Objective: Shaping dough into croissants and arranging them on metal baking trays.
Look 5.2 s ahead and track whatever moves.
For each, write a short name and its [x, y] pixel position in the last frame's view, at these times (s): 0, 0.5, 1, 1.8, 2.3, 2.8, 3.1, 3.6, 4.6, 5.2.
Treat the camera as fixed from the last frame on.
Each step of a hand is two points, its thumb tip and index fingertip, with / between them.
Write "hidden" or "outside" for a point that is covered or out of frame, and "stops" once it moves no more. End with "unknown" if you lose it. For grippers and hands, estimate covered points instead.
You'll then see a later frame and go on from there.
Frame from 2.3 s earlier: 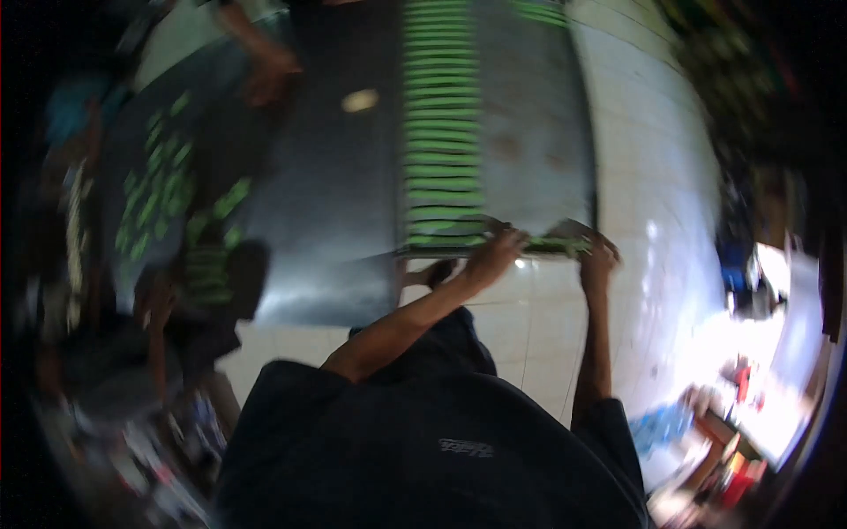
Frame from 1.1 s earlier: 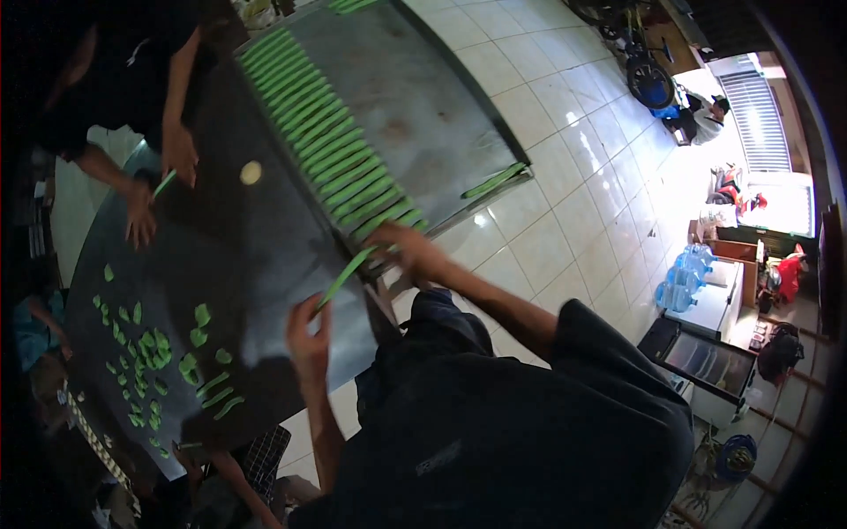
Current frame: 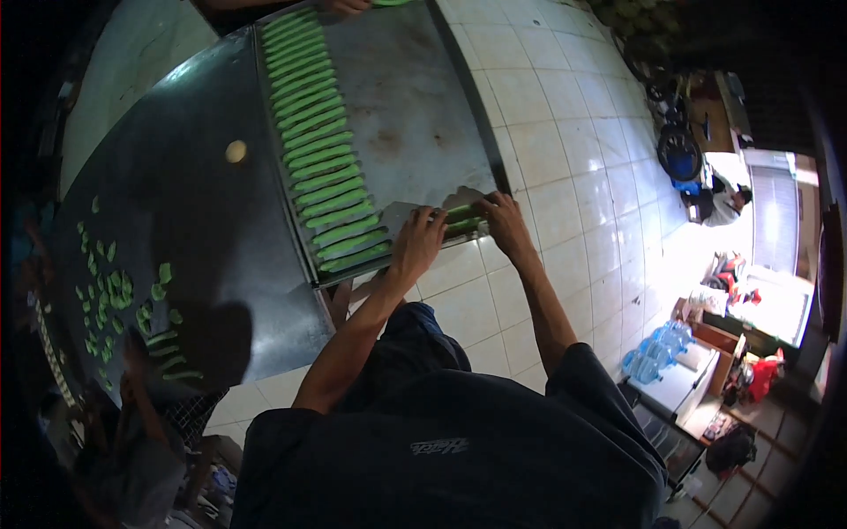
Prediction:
green dough strip: [183, 376] [183, 376] [183, 365] [468, 204] [468, 196] [474, 200] stops
green dough strip: [173, 362] [173, 362] [173, 362] [173, 362] [173, 362] [173, 362] [173, 362] [175, 361] [465, 186] [469, 186]
left hand: [447, 231]/[441, 212] [204, 356]/[195, 347] [173, 369]/[170, 364] [434, 216]/[431, 206] [438, 206]/[437, 198] [303, 282]/[298, 270] [180, 361]/[173, 354] [166, 369]/[162, 365] [430, 198]/[431, 189] [314, 251]/[311, 236]
right hand: [494, 214]/[479, 202] [252, 326]/[246, 310] [197, 362]/[198, 351] [496, 201]/[496, 191] [498, 195]/[494, 186] [382, 219]/[381, 208] [210, 342]/[208, 328] [193, 354]/[191, 344] [497, 184]/[496, 178] [396, 207]/[396, 198]

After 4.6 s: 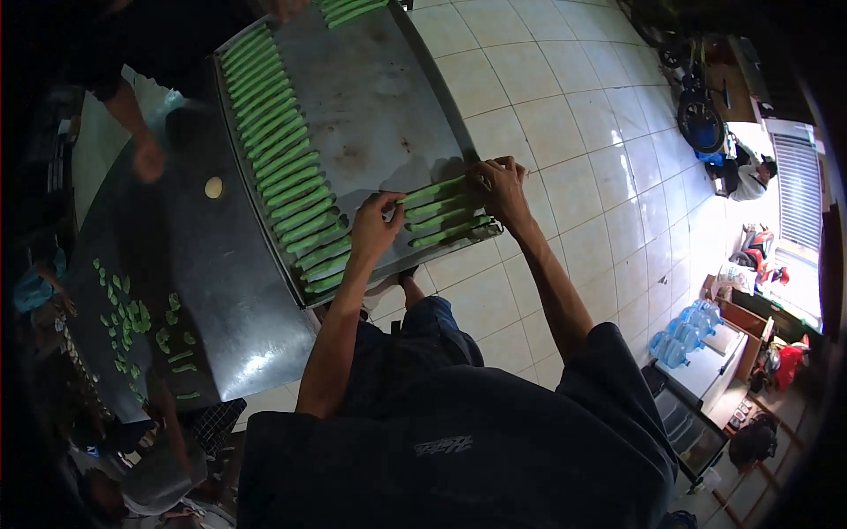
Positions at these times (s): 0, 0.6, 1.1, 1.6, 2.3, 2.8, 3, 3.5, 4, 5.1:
green dough strip: [184, 369] [184, 369] [184, 369] [195, 361] [428, 178] [432, 173] [432, 172] [419, 193] [419, 193] hidden
left hand: [401, 206]/[402, 197] [290, 276]/[284, 263] [197, 353]/[187, 346] [193, 370]/[189, 364] [404, 197]/[400, 188] [407, 188]/[405, 178] [402, 190]/[406, 175] [332, 266]/[321, 254] [344, 410]/[337, 412] [323, 456]/[322, 454]
right hand: [474, 181]/[472, 175] [362, 224]/[361, 215] [207, 360]/[202, 344] [215, 350]/[212, 343] [466, 169]/[461, 159] [469, 169]/[463, 160] [470, 161]/[465, 154] [480, 142]/[478, 137] [305, 317]/[302, 307] [238, 481]/[233, 473]

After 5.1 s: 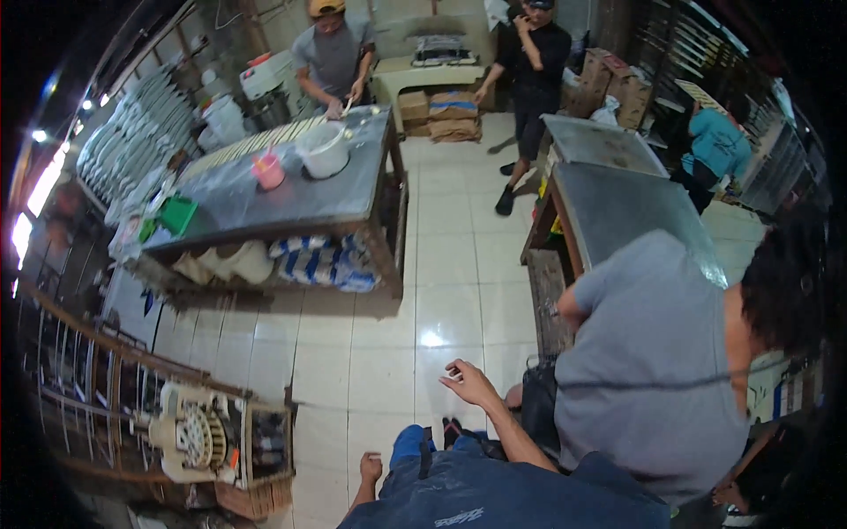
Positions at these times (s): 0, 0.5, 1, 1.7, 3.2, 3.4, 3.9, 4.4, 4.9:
white bucket of chocolate filling: [323, 149] [323, 149] [323, 149] [323, 149] [490, 66] [514, 66] [576, 93] [636, 118] [682, 171]
pink dipper with orange brush: [269, 172] [269, 172] [269, 172] [269, 172] [370, 116] [412, 94] [523, 73] [611, 92] [682, 142]
left hand: [377, 457]/[379, 453] [372, 346]/[370, 344] [429, 254]/[428, 254] [300, 193]/[296, 202] [382, 121]/[378, 128] [414, 100]/[410, 106] [506, 79]/[507, 84] [595, 96]/[596, 100] [665, 145]/[666, 148]
right hand: [443, 380]/[452, 369] [465, 304]/[472, 304] [507, 327]/[511, 330] [377, 152]/[380, 163] [501, 87]/[507, 91] [522, 86]/[525, 92] [569, 107]/[572, 113] [622, 131]/[621, 138] [661, 177]/[657, 183]

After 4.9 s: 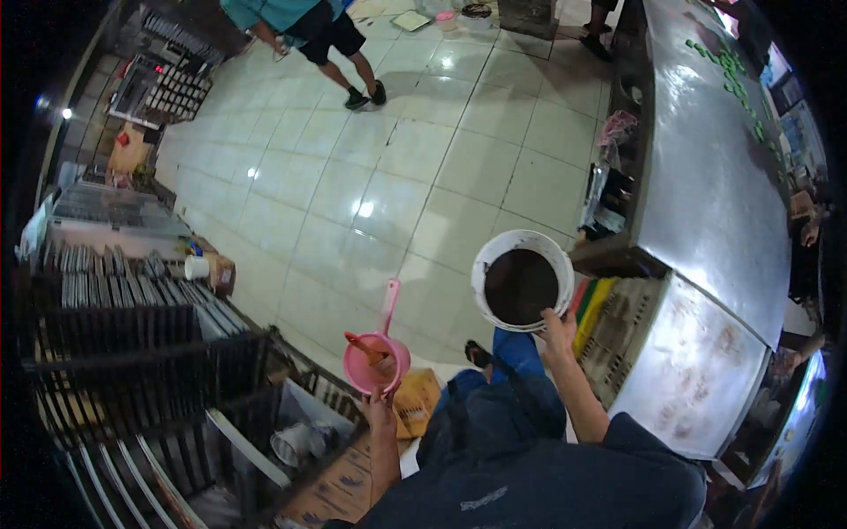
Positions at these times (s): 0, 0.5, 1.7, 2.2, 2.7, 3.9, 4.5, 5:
white bucket of chocolate filling: [521, 280] [512, 175] [456, 44] [456, 44] hidden hidden hidden hidden
pink dipper with orange brush: [376, 362] [385, 177] [424, 92] stops
metal baking tray: hidden hidden hidden hidden hidden hidden [213, 360] [209, 335]
left hand: [375, 386]/[370, 379] [370, 226]/[366, 230] [419, 124]/[419, 132] [441, 190]/[444, 190] [514, 195]/[514, 190] [332, 346]/[329, 353] [268, 342]/[267, 347] [262, 342]/[267, 345]
right hand: [544, 310]/[553, 305] [525, 233]/[536, 236] [492, 215]/[491, 226] [446, 186]/[444, 196] [370, 351]/[368, 356] [305, 228]/[311, 222] [237, 328]/[245, 325] [233, 307]/[242, 303]

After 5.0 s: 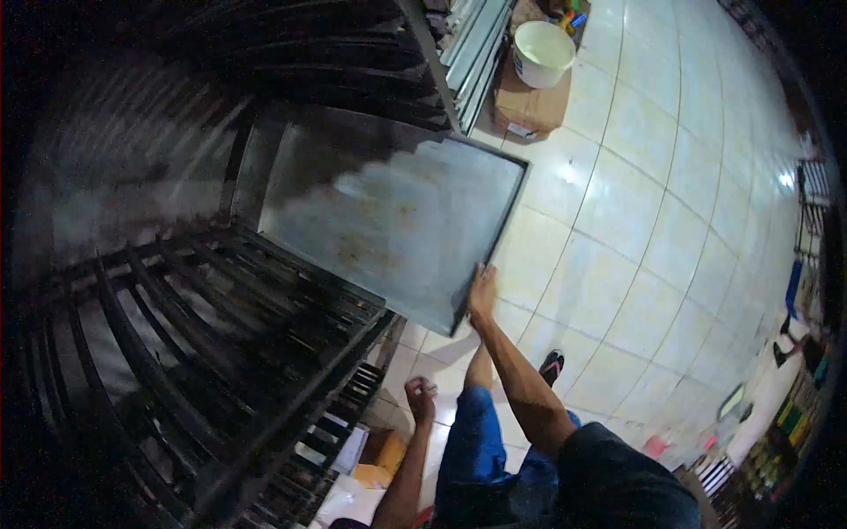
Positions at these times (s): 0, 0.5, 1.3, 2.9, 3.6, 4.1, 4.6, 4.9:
metal baking tray: [390, 218] [458, 268] [572, 318] [689, 312] [725, 236] [753, 237] [757, 199] [725, 266]
metal baking tray: hidden [230, 208] [230, 208] [442, 238] [549, 289] [577, 314] [647, 412] [634, 490]
left hand: [418, 378]/[414, 377] [430, 331]/[429, 327] [466, 300]/[471, 286] [526, 276]/[519, 268] [619, 306]/[619, 303] [623, 339]/[626, 339] [641, 421]/[645, 411] [639, 471]/[645, 464]
right hand: [474, 263]/[481, 263] [594, 314]/[595, 307] [693, 346]/[682, 346] [765, 300]/[755, 294] [781, 264]/[774, 261] [789, 239]/[783, 229] [788, 191]/[783, 173] [746, 232]/[735, 201]

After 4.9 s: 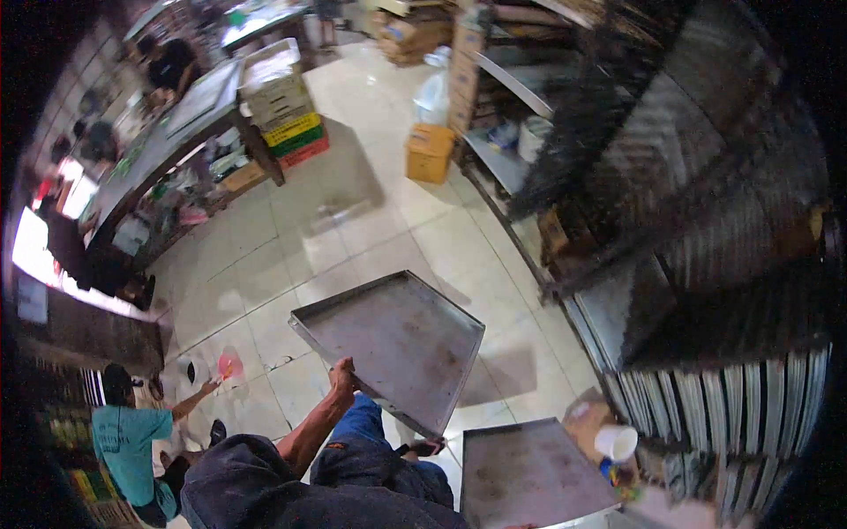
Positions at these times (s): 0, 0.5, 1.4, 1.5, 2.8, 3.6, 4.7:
metal baking tray: [532, 473] [487, 289] [405, 55] [402, 47] [301, 8] [242, 34] [239, 36]
metal baking tray: [394, 346] [271, 163] [265, 45] [264, 51] [262, 45] hidden hidden
left hand: [348, 356]/[349, 364] [236, 217]/[241, 226] [243, 83]/[246, 83] [248, 86]/[250, 86] [280, 34]/[278, 42] [220, 52]/[221, 53] [235, 35]/[234, 37]
right hand: [556, 488]/[560, 491] [522, 334]/[536, 344] [429, 46]/[445, 52] [427, 38]/[441, 44] outside [269, 24]/[270, 26] [272, 24]/[268, 27]

